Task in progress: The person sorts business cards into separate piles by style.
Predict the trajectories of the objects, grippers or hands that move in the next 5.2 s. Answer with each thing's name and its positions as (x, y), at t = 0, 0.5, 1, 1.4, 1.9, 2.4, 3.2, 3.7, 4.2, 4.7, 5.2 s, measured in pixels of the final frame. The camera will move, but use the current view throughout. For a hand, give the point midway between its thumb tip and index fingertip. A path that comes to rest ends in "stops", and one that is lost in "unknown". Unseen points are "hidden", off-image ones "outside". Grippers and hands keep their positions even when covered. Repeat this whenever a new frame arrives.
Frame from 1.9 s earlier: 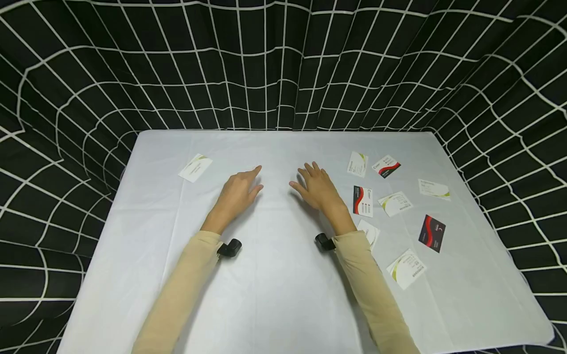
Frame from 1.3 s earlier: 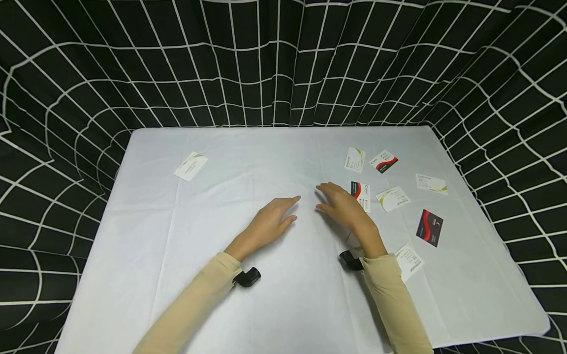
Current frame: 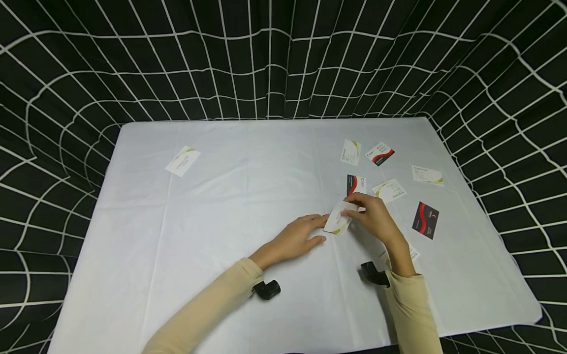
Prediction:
white business card with gold swoosh: (339, 217) (306, 206) (275, 198) (249, 196) stops
white business card with gold swoosh: (413, 253) (413, 253) (413, 253) (413, 253) (413, 253) (413, 253) (413, 253) (413, 253) (401, 248) (402, 241) (394, 231)
left hand: (333, 227) (307, 204) (272, 192) (247, 188) (244, 191) (251, 194) (306, 210) (338, 227) (382, 244) (400, 251) (393, 240)
right hand: (349, 209) (325, 199) (296, 198) (272, 197) (269, 199) (270, 199) (331, 208) (398, 228) (409, 247) (409, 246) (408, 235)

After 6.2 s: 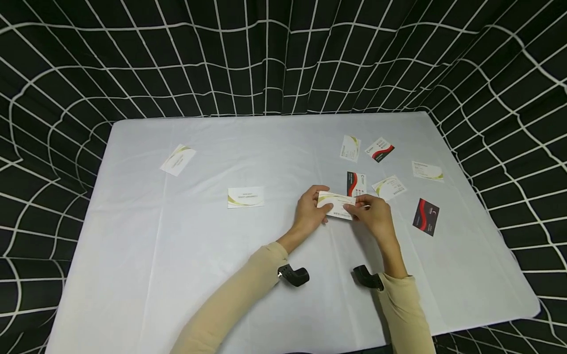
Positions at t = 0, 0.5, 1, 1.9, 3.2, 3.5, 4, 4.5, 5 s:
white business card with gold swoosh: (337, 206) (294, 196) (252, 192) (245, 196) stops
white business card with gold swoosh: (389, 188) (389, 188) (389, 188) (389, 188) (389, 188) (389, 188) (387, 189) (387, 194) (384, 205)
left hand: (336, 198) (292, 187) (252, 185) (241, 189) (288, 193) (316, 203) (346, 213) (365, 212) (382, 209)
right hand: (355, 207) (312, 191) (272, 187) (263, 191) (315, 183) (362, 182) (396, 185) (401, 190) (398, 199)

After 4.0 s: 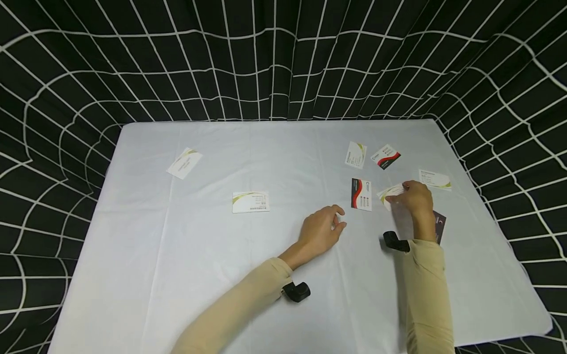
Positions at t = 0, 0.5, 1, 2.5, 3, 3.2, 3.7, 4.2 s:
white business card with gold swoosh: (392, 196) (392, 201) (389, 212) (330, 201) (308, 201) (298, 200) (267, 196) (252, 199)
left hand: (350, 219) (369, 219) (387, 217) (333, 196) (309, 194) (300, 193) (269, 189) (252, 191)
right hand: (402, 192) (407, 197) (403, 207) (348, 199) (326, 197) (316, 195) (285, 192) (269, 193)

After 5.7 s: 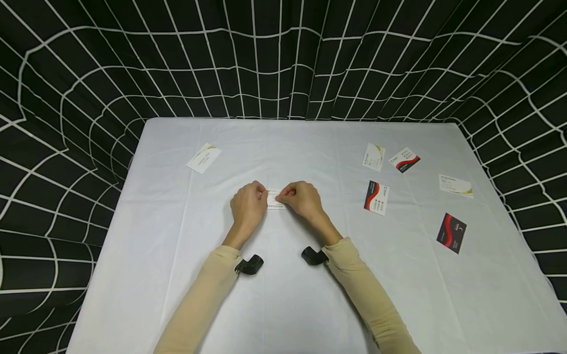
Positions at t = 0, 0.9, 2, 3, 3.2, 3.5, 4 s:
white business card with gold swoosh: (374, 156) (374, 156) (363, 169) (328, 184) (327, 184) (324, 183) (297, 189)
left hand: (270, 191) (315, 204) (332, 209) (330, 192) (327, 191) (322, 187) (297, 186)
right hand: (285, 198) (365, 156) (372, 162) (335, 172) (336, 172) (336, 173) (313, 182)

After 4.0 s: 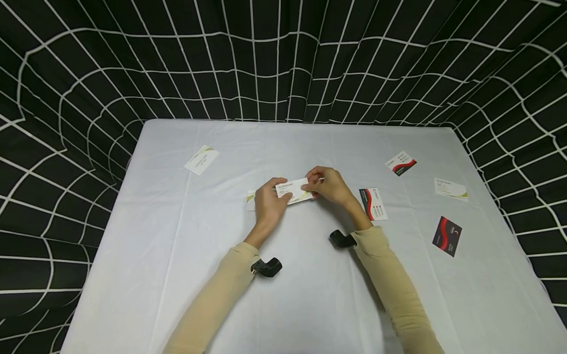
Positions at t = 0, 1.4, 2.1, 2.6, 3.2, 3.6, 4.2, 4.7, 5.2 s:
white business card with gold swoosh: (294, 191) (266, 198) stops
white business card with gold swoosh: (451, 189) (451, 189) (451, 189) (451, 189) (449, 188) (448, 187) (434, 189) (403, 188) (389, 185)
left hand: (294, 188) (266, 193) (269, 191) (302, 199) (326, 208) (331, 212) (338, 216) (347, 213) (350, 211)
right hand: (311, 184) (282, 194) (283, 198) (327, 182) (435, 177) (462, 186) (447, 189) (418, 185) (406, 184)

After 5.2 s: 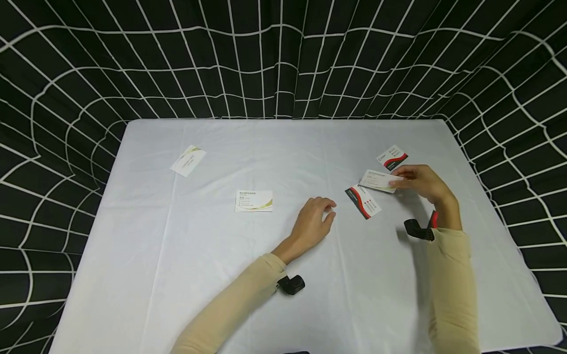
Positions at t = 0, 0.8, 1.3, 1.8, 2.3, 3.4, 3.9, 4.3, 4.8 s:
white business card with gold swoosh: (379, 182) (340, 193) (320, 196) (284, 191) (254, 197) (245, 204) (240, 202) stops
left hand: (340, 210) (336, 192) (321, 189) (290, 183) (261, 188) (250, 192) (212, 178) (188, 168) (182, 162)
right hand: (397, 179) (357, 191) (334, 191) (302, 184) (274, 189) (267, 189) (230, 170) (200, 159) (192, 160)

